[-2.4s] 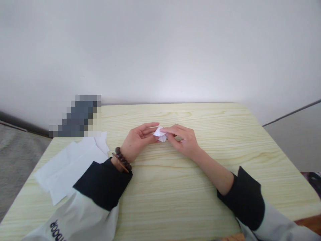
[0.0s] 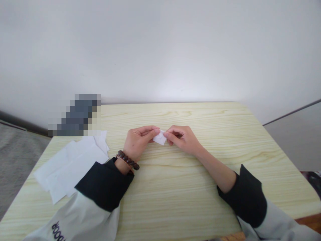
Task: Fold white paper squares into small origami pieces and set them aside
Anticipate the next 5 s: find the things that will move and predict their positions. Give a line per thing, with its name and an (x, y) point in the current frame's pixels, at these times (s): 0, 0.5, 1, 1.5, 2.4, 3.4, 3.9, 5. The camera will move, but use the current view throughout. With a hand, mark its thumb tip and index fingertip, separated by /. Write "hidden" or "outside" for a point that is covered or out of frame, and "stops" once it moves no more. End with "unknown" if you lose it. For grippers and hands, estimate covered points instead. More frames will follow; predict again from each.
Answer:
small folded white origami paper: (160, 138) (162, 133) (161, 131) (161, 133) (160, 139) (162, 139) (160, 131) (160, 138)
left hand: (162, 130)/(160, 130) (164, 134)/(163, 132) (167, 138)/(164, 133) (168, 138)/(165, 139) (161, 131)/(162, 135) (165, 132)/(163, 137) (166, 134)/(165, 131) (162, 130)/(162, 135)

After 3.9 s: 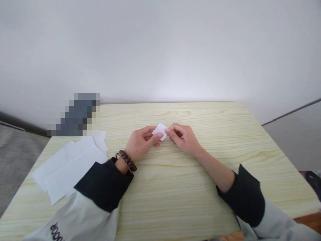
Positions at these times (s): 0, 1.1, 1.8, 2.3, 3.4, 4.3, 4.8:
small folded white origami paper: (160, 131) (160, 138) (163, 134) (163, 134) (162, 136) stops
left hand: (166, 134)/(164, 131) (161, 130)/(162, 135) (160, 139)/(161, 132) (159, 139)/(163, 133) (159, 136)/(161, 136) (157, 134)/(157, 135) (156, 134)/(157, 134)
right hand: (166, 131)/(170, 139) (164, 135)/(167, 143) (168, 130)/(171, 139) (167, 130)/(173, 139) (168, 137)/(163, 135) (166, 133)/(164, 136) (165, 132)/(166, 137)

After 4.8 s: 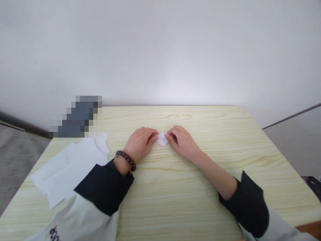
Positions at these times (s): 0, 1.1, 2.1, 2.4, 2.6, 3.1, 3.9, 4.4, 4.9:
left hand: (157, 137)/(158, 137) (158, 136)/(159, 137) (159, 137)/(159, 135) (159, 134)/(158, 131) (160, 135)/(159, 132) (159, 134)/(159, 135) (160, 136)/(160, 135) (158, 135)/(159, 144) (160, 134)/(162, 134)
right hand: (166, 135)/(168, 139) (167, 136)/(166, 137) (164, 138)/(164, 134) (165, 137)/(166, 140) (166, 136)/(166, 140) (167, 135)/(166, 137) (168, 136)/(168, 141) (170, 137)/(171, 142) (170, 136)/(168, 135)

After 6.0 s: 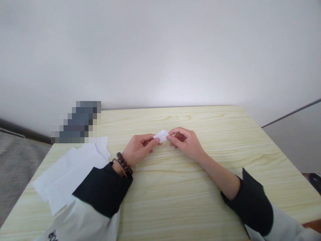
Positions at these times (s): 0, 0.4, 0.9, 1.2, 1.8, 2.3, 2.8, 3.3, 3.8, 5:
left hand: (162, 140)/(162, 144) (161, 138)/(157, 136) (162, 143)/(163, 140) (159, 142)/(162, 140) (157, 140)/(160, 139) (154, 137)/(157, 139) stops
right hand: (167, 138)/(167, 137) (169, 140)/(166, 135) (168, 139)/(165, 140) (164, 143)/(162, 143) (165, 140)/(162, 141) (164, 141)/(162, 140) (164, 139)/(165, 142) (164, 138)/(166, 142) (164, 138)/(168, 142) (163, 139)/(166, 139)

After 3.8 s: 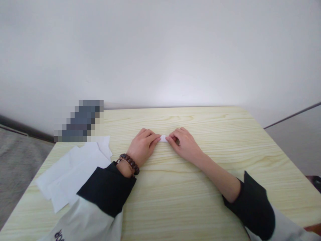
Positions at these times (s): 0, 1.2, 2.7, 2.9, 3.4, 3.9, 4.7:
small folded white origami paper: (164, 139) (163, 138) (158, 134) stops
left hand: (159, 138)/(162, 138) (158, 138)/(160, 138) (156, 133)/(156, 135) (156, 133)/(156, 133) (156, 134)/(155, 136) (158, 136)/(155, 135) (162, 138)/(159, 133)
right hand: (167, 138)/(171, 143) (165, 139)/(168, 139) (160, 135)/(160, 135) (163, 134)/(161, 135) (163, 135)/(165, 137) (164, 136)/(164, 134) (164, 136)/(165, 138)

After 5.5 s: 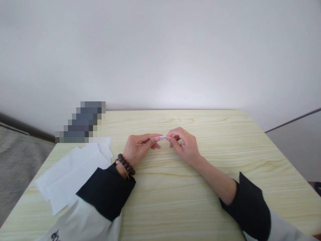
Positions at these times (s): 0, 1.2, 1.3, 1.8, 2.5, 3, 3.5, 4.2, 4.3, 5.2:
left hand: (160, 138)/(163, 138) (162, 135)/(161, 134) (162, 135)/(161, 134) (160, 135)/(160, 132) (161, 136)/(161, 131) (164, 139)/(164, 133) (163, 139)/(163, 132) (160, 140)/(160, 132) (160, 140)/(156, 136) (161, 139)/(162, 132)
right hand: (168, 138)/(167, 139) (167, 141)/(166, 142) (167, 142)/(166, 142) (168, 138)/(166, 139) (166, 143)/(165, 142) (164, 144)/(166, 146) (164, 142)/(166, 145) stops

